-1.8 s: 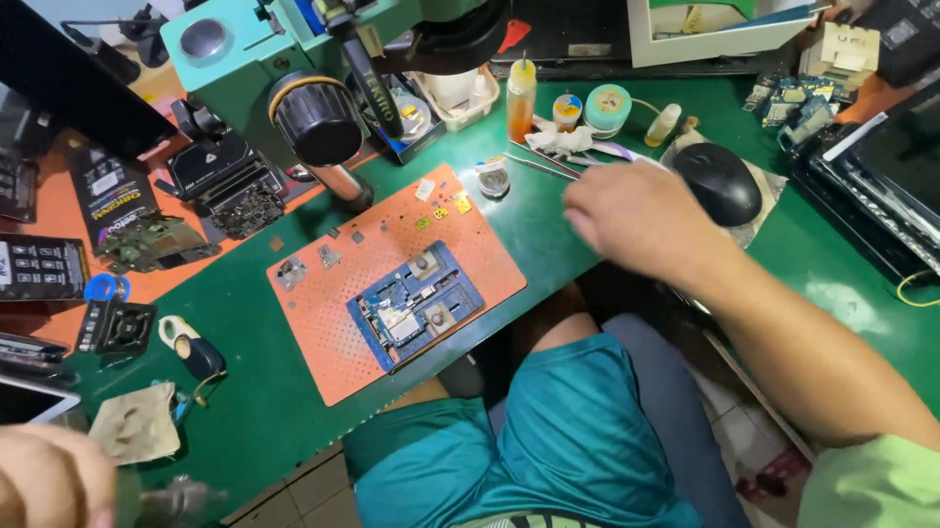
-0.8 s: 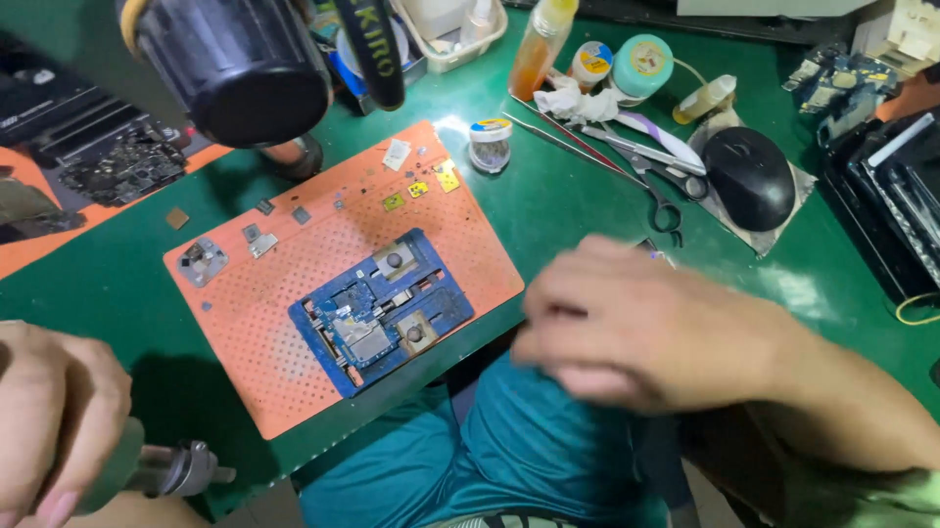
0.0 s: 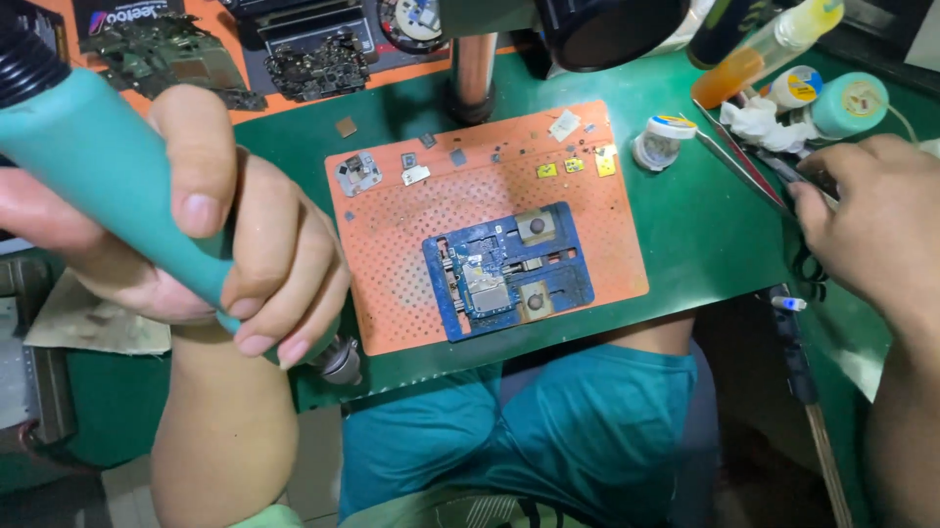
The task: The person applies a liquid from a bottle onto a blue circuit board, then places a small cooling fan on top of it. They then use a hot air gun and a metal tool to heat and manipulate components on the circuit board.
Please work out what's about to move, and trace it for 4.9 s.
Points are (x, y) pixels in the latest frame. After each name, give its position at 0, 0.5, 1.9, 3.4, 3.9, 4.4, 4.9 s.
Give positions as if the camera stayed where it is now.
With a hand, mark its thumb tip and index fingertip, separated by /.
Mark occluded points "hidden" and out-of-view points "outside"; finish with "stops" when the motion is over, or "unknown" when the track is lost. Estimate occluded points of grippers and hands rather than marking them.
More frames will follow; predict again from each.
teal hot air gun with black hose: (125, 191) (94, 198) (141, 193) (230, 233) (436, 209) (397, 273) (337, 257)
silver metal craft knife: (786, 170) hidden (782, 177) (707, 256) (703, 259) (664, 266) (594, 246)
left hand: outside/(200, 225) outside/(200, 229) (61, 211)/(213, 228) (145, 269)/(324, 230) (465, 278)/(489, 175) (380, 342)/(431, 243) (297, 325)/(365, 225)
right hand: (794, 185)/(810, 166) (756, 194)/(784, 182) (782, 189)/(811, 179) (688, 252)/(659, 226) (675, 254)/(647, 226) (624, 292)/(616, 261) (539, 316)/(580, 260)

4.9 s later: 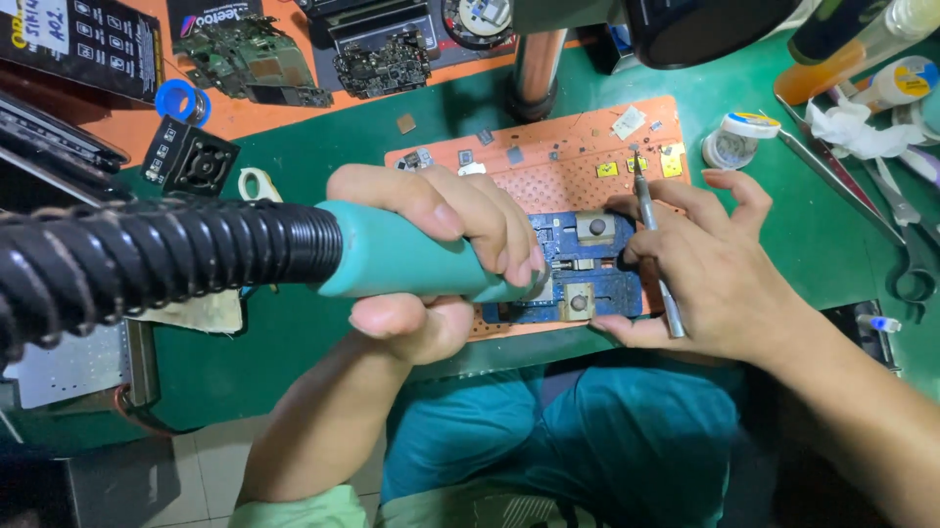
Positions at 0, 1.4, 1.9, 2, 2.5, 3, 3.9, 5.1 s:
teal hot air gun with black hose: (411, 257) (467, 260) (457, 269) (451, 273) (451, 261) (381, 232) (368, 224) (523, 260)
silver metal craft knife: (656, 249) (711, 277) (703, 292) (711, 294) (680, 328) (635, 317) (618, 345) (725, 288)
blue circuit board in its holder: (566, 267) (585, 264) stops
left hand: (377, 323)/(436, 225) (460, 322)/(498, 234) (448, 339)/(491, 239) (453, 342)/(492, 238) (443, 321)/(486, 234) (354, 294)/(423, 207) (335, 286)/(411, 195) (543, 324)/(558, 234)
right hand: (592, 319)/(638, 263) (662, 297)/(671, 283) (681, 293)/(667, 251) (687, 289)/(680, 250) (633, 324)/(625, 309) (596, 323)/(586, 302) (593, 325)/(575, 317) (691, 275)/(688, 262)

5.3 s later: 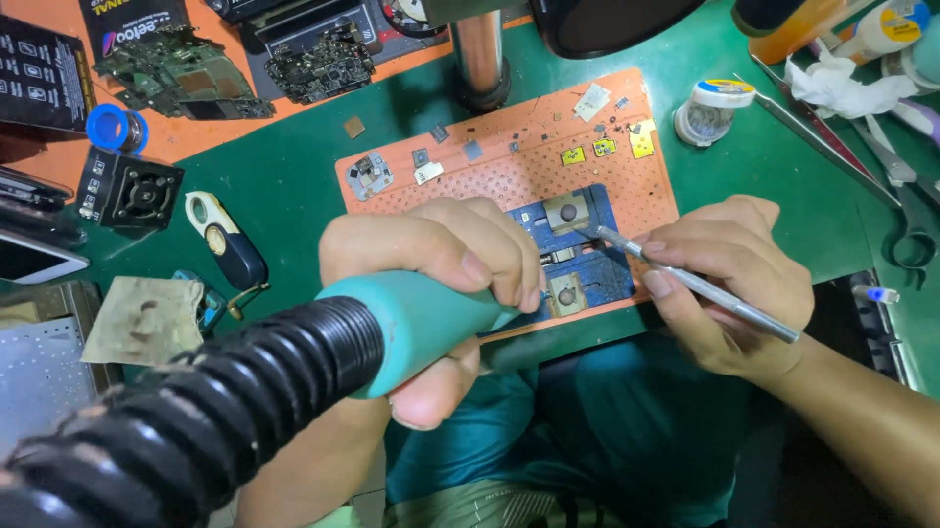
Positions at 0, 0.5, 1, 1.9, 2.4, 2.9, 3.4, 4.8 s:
teal hot air gun with black hose: (416, 323) (429, 326) (432, 318) (381, 297) (378, 304) (435, 312) (379, 325) (225, 322)
silver metal craft knife: (693, 282) (690, 283) (688, 283) (688, 285) (686, 287) (673, 298) (665, 300) (522, 377)
left hand: (426, 420)/(469, 278) (434, 420)/(473, 284) (445, 410)/(477, 275) (394, 375)/(421, 246) (382, 386)/(424, 263) (446, 395)/(473, 259) (384, 415)/(430, 281) (180, 427)/(295, 267)
right hand: (652, 272)/(652, 256) (646, 269)/(646, 257) (646, 269)/(647, 257) (645, 272)/(646, 260) (646, 275)/(646, 261) (642, 287)/(636, 271) (634, 289)/(632, 277) (488, 351)/(499, 335)

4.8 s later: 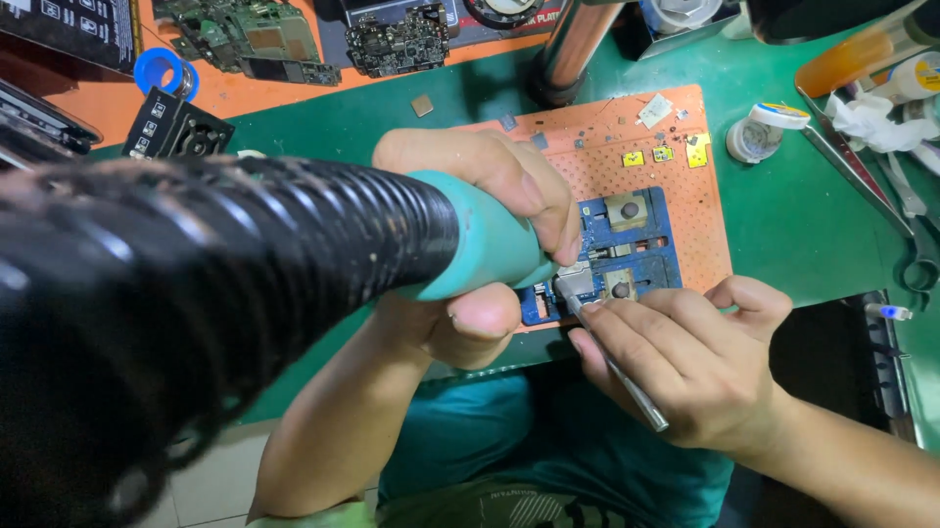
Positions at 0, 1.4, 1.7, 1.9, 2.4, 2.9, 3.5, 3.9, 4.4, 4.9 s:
teal hot air gun with black hose: (482, 238) (542, 255) (519, 237) (518, 234) (513, 231) (530, 238) (526, 233) (519, 232) (524, 234) (539, 239)
silver metal craft knife: (613, 356) (692, 336) (673, 327) (674, 323) (653, 346) (669, 337) (663, 339) (678, 312) (671, 325) (688, 314)
left hand: (486, 325)/(516, 199) (565, 326)/(580, 224) (527, 305)/(551, 209) (530, 298)/(550, 208) (549, 276)/(548, 212) (571, 286)/(561, 222) (553, 294)/(558, 214) (531, 303)/(552, 213) (539, 306)/(557, 214) (567, 301)/(569, 216)
right hand: (573, 331)/(591, 314) (649, 327)/(651, 316) (637, 321)/(633, 310) (635, 316)/(631, 304) (622, 333)/(618, 318) (634, 324)/(628, 313) (636, 322)/(627, 311) (641, 309)/(632, 297) (642, 313)/(627, 302) (647, 307)/(636, 295)

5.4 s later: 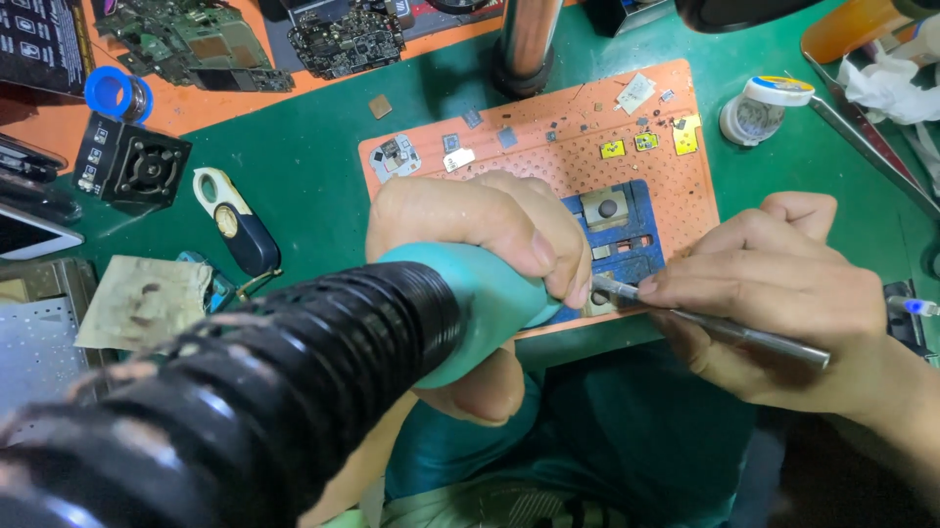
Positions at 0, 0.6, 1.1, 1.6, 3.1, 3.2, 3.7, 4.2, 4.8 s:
teal hot air gun with black hose: (477, 305) (523, 312) (514, 320) (528, 328) (389, 331) (385, 332) (383, 338) (386, 328) (439, 317)
silver metal craft knife: (705, 320) (738, 321) (727, 320) (723, 325) (634, 360) (631, 364) (653, 335) (637, 362) (634, 369)
left hand: (505, 358)/(538, 265) (559, 307)/(578, 270) (566, 356)/(571, 276) (555, 304)/(579, 282) (450, 363)/(493, 320) (447, 381)/(493, 323) (398, 446)/(454, 292) (390, 429)/(464, 276) (467, 406)/(496, 277)
right hand: (649, 314)/(642, 305) (686, 319)/(676, 301) (674, 315)/(667, 300) (668, 319)/(662, 310) (593, 338)/(587, 328) (593, 343)/(584, 331) (610, 333)/(599, 313) (600, 340)/(590, 330) (606, 360)/(602, 332)

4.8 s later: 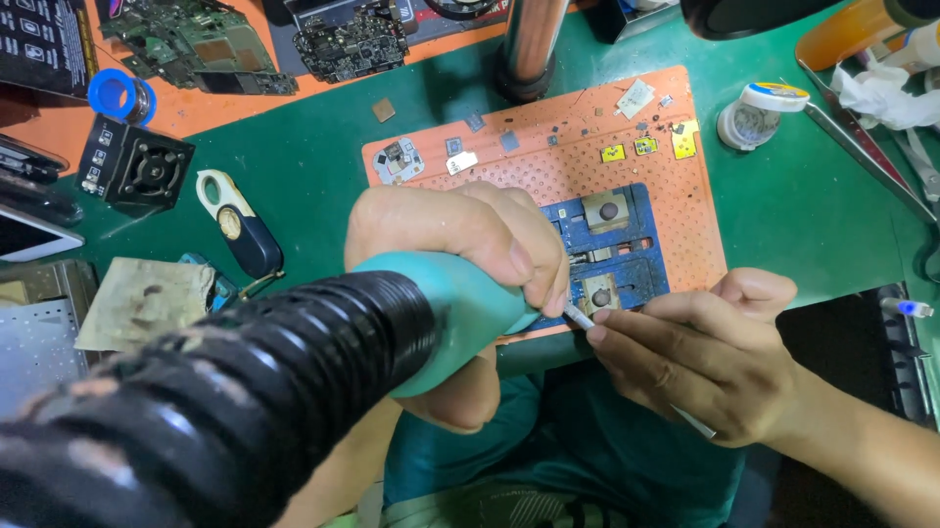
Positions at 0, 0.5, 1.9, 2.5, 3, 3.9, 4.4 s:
teal hot air gun with black hose: (455, 311) (430, 309) (432, 283) (487, 283) (521, 300) (311, 267) (280, 252)
silver metal craft knife: (636, 368) (641, 357) (617, 364) (619, 366) (625, 371) (649, 335) (610, 363)
left hand: (485, 397)/(508, 273) (477, 320)/(502, 271) (474, 349)/(488, 256) (521, 361)/(535, 241) (578, 334)/(567, 265) unknown
right hand: (608, 359)/(604, 332) (610, 348)/(599, 329) (605, 362)/(597, 336) (609, 364)/(595, 339) (618, 357)/(595, 335) (616, 328)/(607, 318) (607, 367)/(596, 341)

